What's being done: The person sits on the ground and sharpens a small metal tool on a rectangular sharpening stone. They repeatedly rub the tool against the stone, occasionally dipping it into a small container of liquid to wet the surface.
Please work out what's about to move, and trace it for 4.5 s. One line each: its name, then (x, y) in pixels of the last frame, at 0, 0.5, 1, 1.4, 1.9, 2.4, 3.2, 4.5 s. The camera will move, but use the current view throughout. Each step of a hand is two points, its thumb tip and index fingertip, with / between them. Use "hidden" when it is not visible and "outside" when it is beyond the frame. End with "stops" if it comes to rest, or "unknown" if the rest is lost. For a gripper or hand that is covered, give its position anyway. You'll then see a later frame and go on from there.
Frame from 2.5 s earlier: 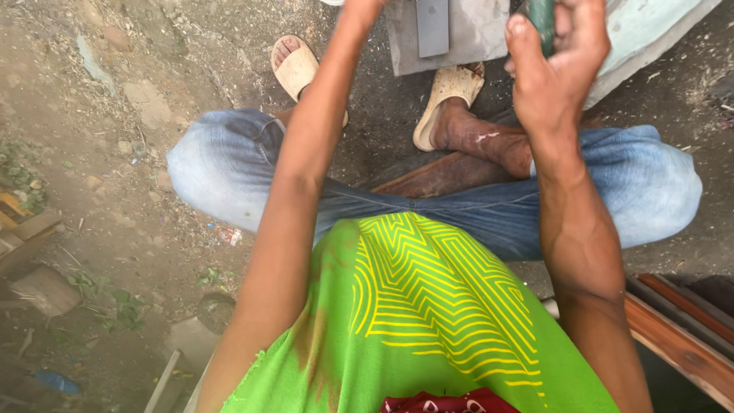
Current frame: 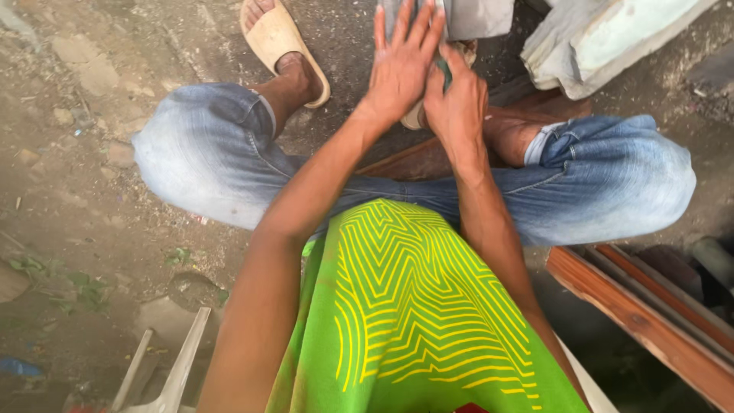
green-handled metal chisel: (437, 55) (439, 39) outside outside (437, 20) (432, 44) (436, 24) (434, 33)
right hand: (438, 61)/(444, 38) (440, 47)/(441, 17) outside outside (436, 34)/(440, 7) (433, 56)/(437, 29) (433, 36)/(437, 9) (432, 42)/(435, 16)

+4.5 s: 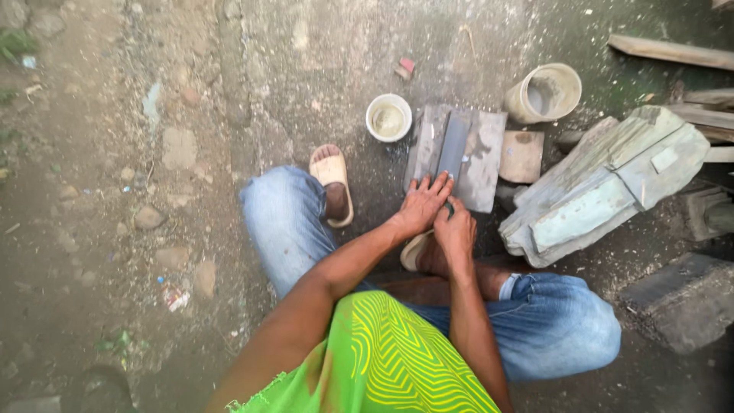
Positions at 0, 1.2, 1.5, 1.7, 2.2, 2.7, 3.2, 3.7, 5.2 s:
green-handled metal chisel: (446, 202) (447, 211) (458, 166) (458, 166) (458, 155) (451, 195) (445, 211) (456, 173) (450, 203)
left hand: (439, 205)/(450, 176) (441, 212)/(450, 186) (453, 175)/(461, 149) (451, 175)/(461, 148) (455, 166)/(462, 138) (446, 199)/(456, 171) (441, 212)/(452, 185) (451, 182)/(461, 153) (445, 205)/(453, 180)
right hand: (446, 203)/(450, 191) (446, 214)/(451, 203) (457, 173)/(459, 163) (457, 174)/(461, 163) (456, 164)/(458, 153) (448, 197)/(451, 188) (443, 213)/(447, 201) (454, 179)/(457, 170) (448, 207)/(452, 195)

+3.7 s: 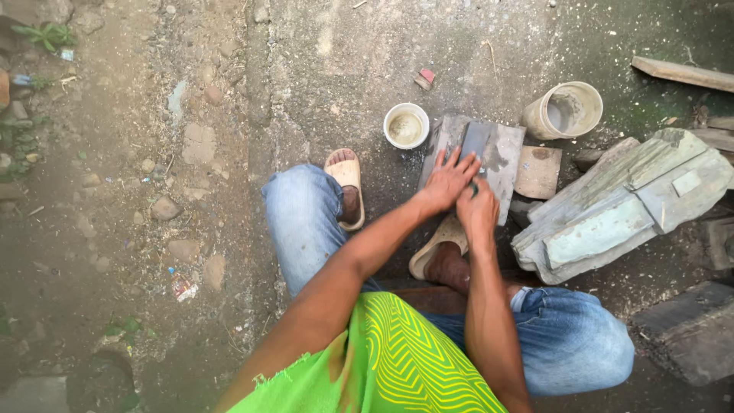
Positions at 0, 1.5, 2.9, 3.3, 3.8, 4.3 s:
green-handled metal chisel: (473, 181) (464, 210) (465, 208) (487, 183) (554, 144) (552, 157)
left hand: (466, 191)/(478, 162) (458, 213)/(468, 189) (458, 203)/(471, 181) (472, 188)/(491, 158) (477, 213)/(482, 182) (470, 265)/(480, 229)
right hand: (470, 186)/(473, 178) (462, 214)/(467, 203) (463, 208)/(468, 196) (489, 194)/(497, 181) (569, 156)/(547, 143) (569, 176)/(548, 156)

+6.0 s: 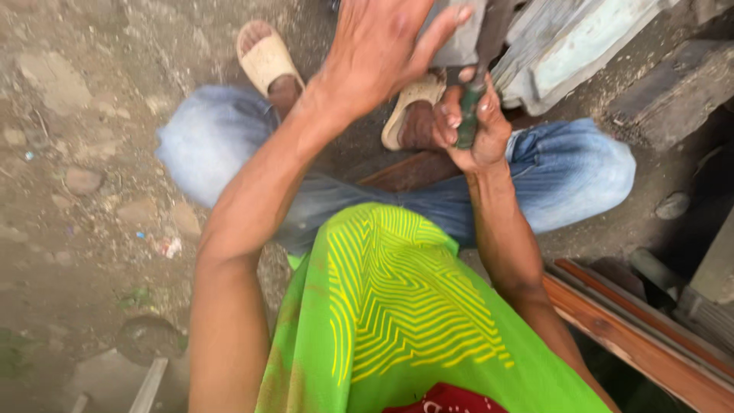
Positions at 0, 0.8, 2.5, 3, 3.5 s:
green-handled metal chisel: (479, 75) (459, 95) (508, 76) (509, 61) (480, 83)
left hand: (457, 25)/(444, 1) (459, 63)/(463, 14) unknown
right hand: (491, 105)/(465, 85) (467, 123)/(442, 100) (507, 83)/(499, 70) (499, 75)/(498, 61) (473, 85)/(473, 75)

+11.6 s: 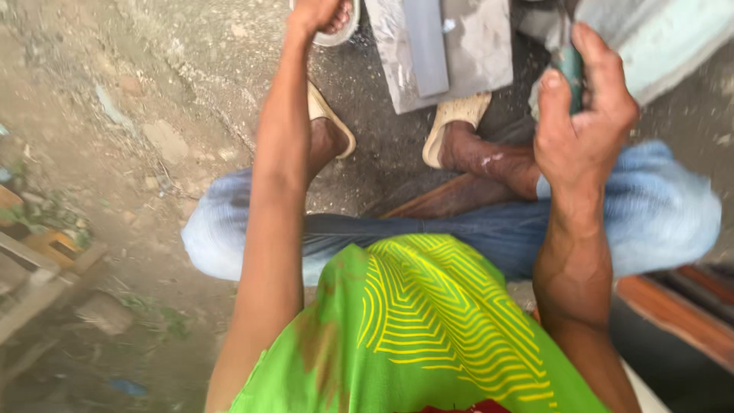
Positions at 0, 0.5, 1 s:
green-handled metal chisel: (567, 44) (568, 112) (494, 96)
left hand: outside (445, 105)/(438, 68) (450, 121)/(439, 74)
right hand: (572, 82)/(586, 46) (550, 98)/(555, 106) (486, 94)/(496, 95)

